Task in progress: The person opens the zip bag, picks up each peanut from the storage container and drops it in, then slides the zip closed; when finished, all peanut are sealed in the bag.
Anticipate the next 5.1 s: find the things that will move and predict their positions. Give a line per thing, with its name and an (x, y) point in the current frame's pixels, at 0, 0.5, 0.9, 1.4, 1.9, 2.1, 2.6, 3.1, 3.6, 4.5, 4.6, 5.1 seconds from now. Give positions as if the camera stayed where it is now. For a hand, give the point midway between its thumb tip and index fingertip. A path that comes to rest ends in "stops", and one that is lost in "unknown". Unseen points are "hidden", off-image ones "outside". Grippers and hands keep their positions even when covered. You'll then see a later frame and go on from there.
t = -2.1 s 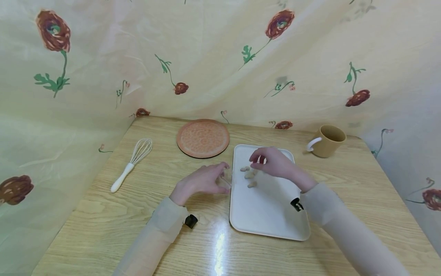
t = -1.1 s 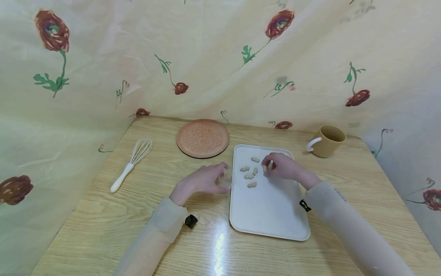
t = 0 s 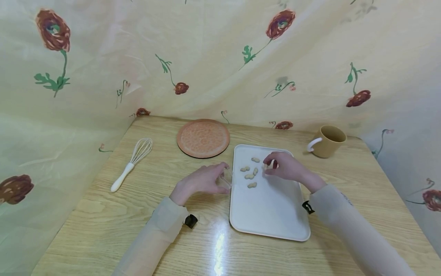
peanut in shell: (265, 167) (254, 169) (241, 174) (233, 178) hidden hidden hidden hidden hidden hidden hidden hidden
peanut in shell: (256, 159) (256, 159) (256, 159) (256, 159) (256, 159) (256, 159) (256, 159) (256, 159) (254, 159) (255, 159) (255, 159) (245, 163)
right hand: (272, 168) (260, 171) (247, 176) (239, 181) (240, 181) (241, 180) (257, 164) (266, 157) (263, 160) (264, 160) (264, 160) (255, 166)

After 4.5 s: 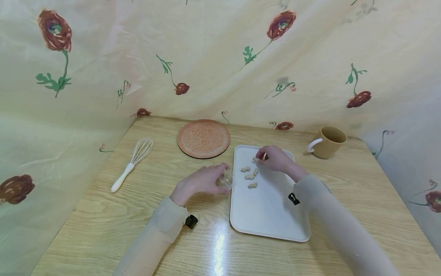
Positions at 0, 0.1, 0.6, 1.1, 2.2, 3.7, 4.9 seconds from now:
peanut in shell: (256, 159) (255, 160) (246, 164) (233, 177) hidden hidden hidden
right hand: (264, 160) (264, 160) (255, 166) (242, 178) (240, 180) (264, 172) (260, 166)

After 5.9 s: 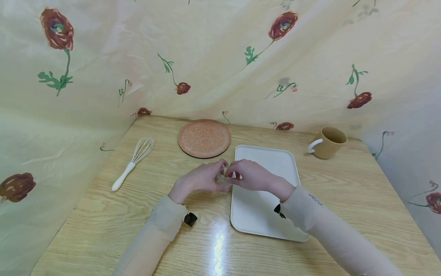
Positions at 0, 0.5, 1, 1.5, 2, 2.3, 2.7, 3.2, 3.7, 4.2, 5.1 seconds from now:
peanut in shell: (246, 170) (246, 170) (246, 170) (246, 170) (246, 170) (245, 170) (246, 170) (248, 166) (241, 166) (230, 177) hidden
right hand: (236, 181) (237, 178) (248, 167) (257, 163) (255, 168) (254, 169) (254, 170) (258, 166) (251, 166) (240, 177) (235, 181)

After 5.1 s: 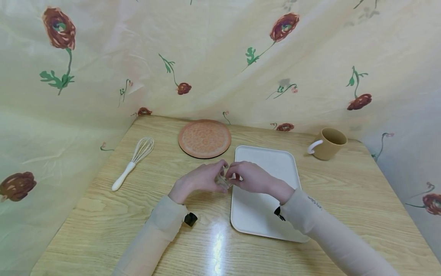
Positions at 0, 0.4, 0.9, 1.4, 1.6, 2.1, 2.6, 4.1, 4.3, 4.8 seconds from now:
peanut in shell: (250, 178) (250, 178) (250, 178) (250, 178) (250, 177) (250, 177) (250, 176) (226, 174) hidden hidden
right hand: (236, 181) (239, 178) (254, 169) (259, 175) (259, 178) (259, 178) (260, 177) (235, 175) (235, 175) (240, 172)

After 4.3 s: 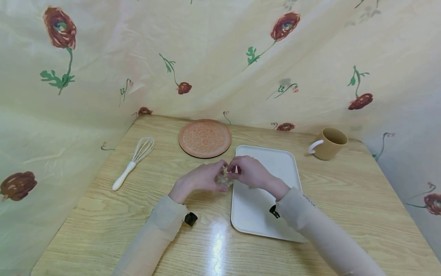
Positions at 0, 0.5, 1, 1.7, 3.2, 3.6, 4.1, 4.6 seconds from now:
peanut in shell: (253, 187) (253, 187) (253, 187) (253, 186) (246, 173) (235, 171) (225, 176) hidden
right hand: (235, 175) (240, 172) (255, 173) (262, 187) (256, 175) (245, 173) (235, 177) (234, 177)

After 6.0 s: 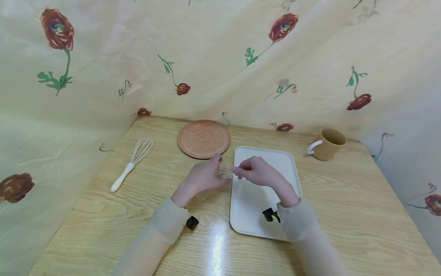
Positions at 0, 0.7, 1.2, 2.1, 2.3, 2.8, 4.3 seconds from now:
clear zip bag: (223, 173) (217, 186) (214, 187) (217, 180) (217, 180) (215, 186) (217, 181)
left hand: (233, 171) (235, 170) (229, 168) (229, 161) (228, 160) (230, 164) (214, 165)
right hand: (242, 174) (236, 173) (237, 172) (234, 161) (235, 160) (232, 164) (239, 164)

